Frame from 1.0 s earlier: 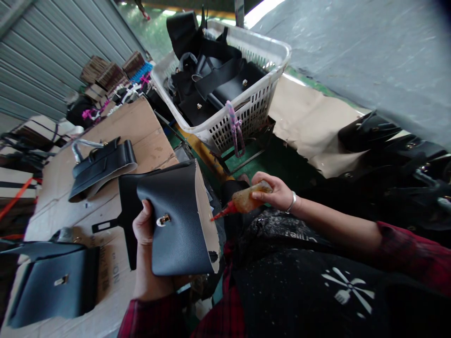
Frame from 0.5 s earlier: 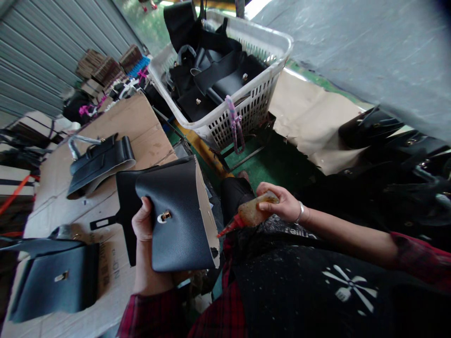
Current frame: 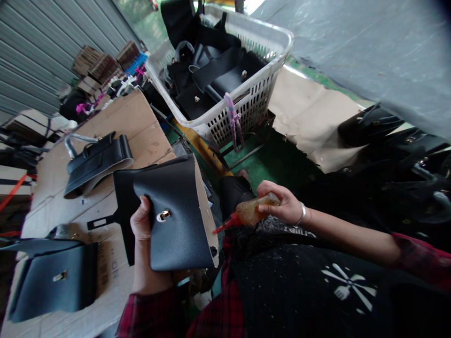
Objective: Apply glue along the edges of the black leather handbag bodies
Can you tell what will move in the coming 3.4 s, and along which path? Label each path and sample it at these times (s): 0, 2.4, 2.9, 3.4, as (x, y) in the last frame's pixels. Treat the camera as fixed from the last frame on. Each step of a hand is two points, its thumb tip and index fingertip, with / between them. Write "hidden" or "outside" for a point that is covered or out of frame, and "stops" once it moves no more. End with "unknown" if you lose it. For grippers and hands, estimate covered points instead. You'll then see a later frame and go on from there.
black leather handbag body: (175, 216) (154, 190) stops
glue bottle with red nozzle: (250, 211) (244, 164) (246, 173) (246, 176)
left hand: (146, 193)/(149, 192) (162, 229)/(162, 218) (162, 226)/(158, 221) (162, 225)/(159, 217)
right hand: (257, 208)/(262, 203) (248, 160)/(256, 155) (250, 168)/(255, 163) (251, 170)/(255, 167)

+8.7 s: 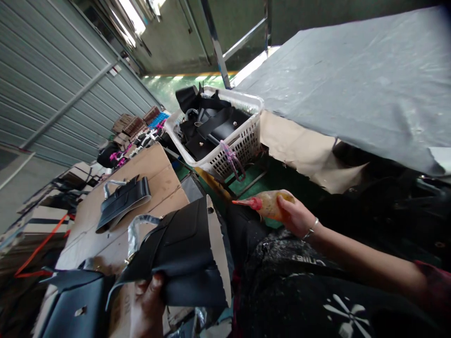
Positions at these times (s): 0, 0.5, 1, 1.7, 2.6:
glue bottle with red nozzle: hidden (246, 196) (237, 187) (238, 188) (245, 198)

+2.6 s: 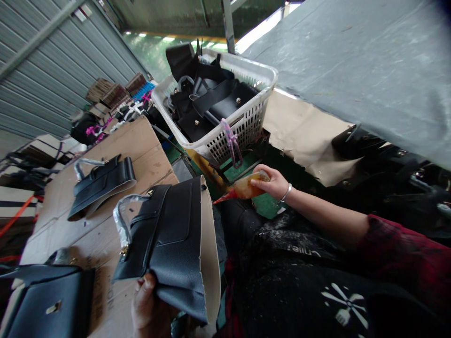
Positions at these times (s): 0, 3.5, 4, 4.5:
black leather handbag body: (171, 244) (183, 237) (182, 228) (181, 219)
glue bottle with red nozzle: (245, 188) (262, 220) (261, 207) (261, 209)
left hand: (151, 274)/(153, 260) (151, 245)/(157, 242) unknown
right hand: (248, 183)/(255, 179) (268, 212)/(254, 212) (267, 203)/(274, 200) (266, 205)/(275, 202)

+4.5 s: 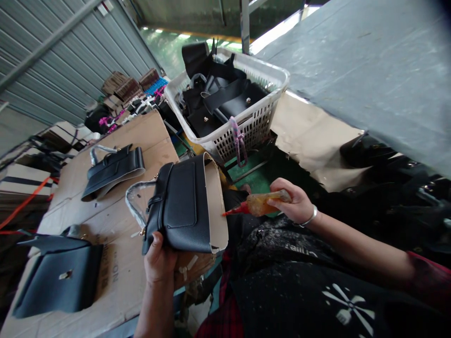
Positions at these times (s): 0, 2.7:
glue bottle with red nozzle: (261, 204) (240, 209)
left hand: (157, 229)/(164, 220) (149, 188)/(156, 186)
right hand: (266, 200)/(274, 198) (246, 198)/(235, 201)

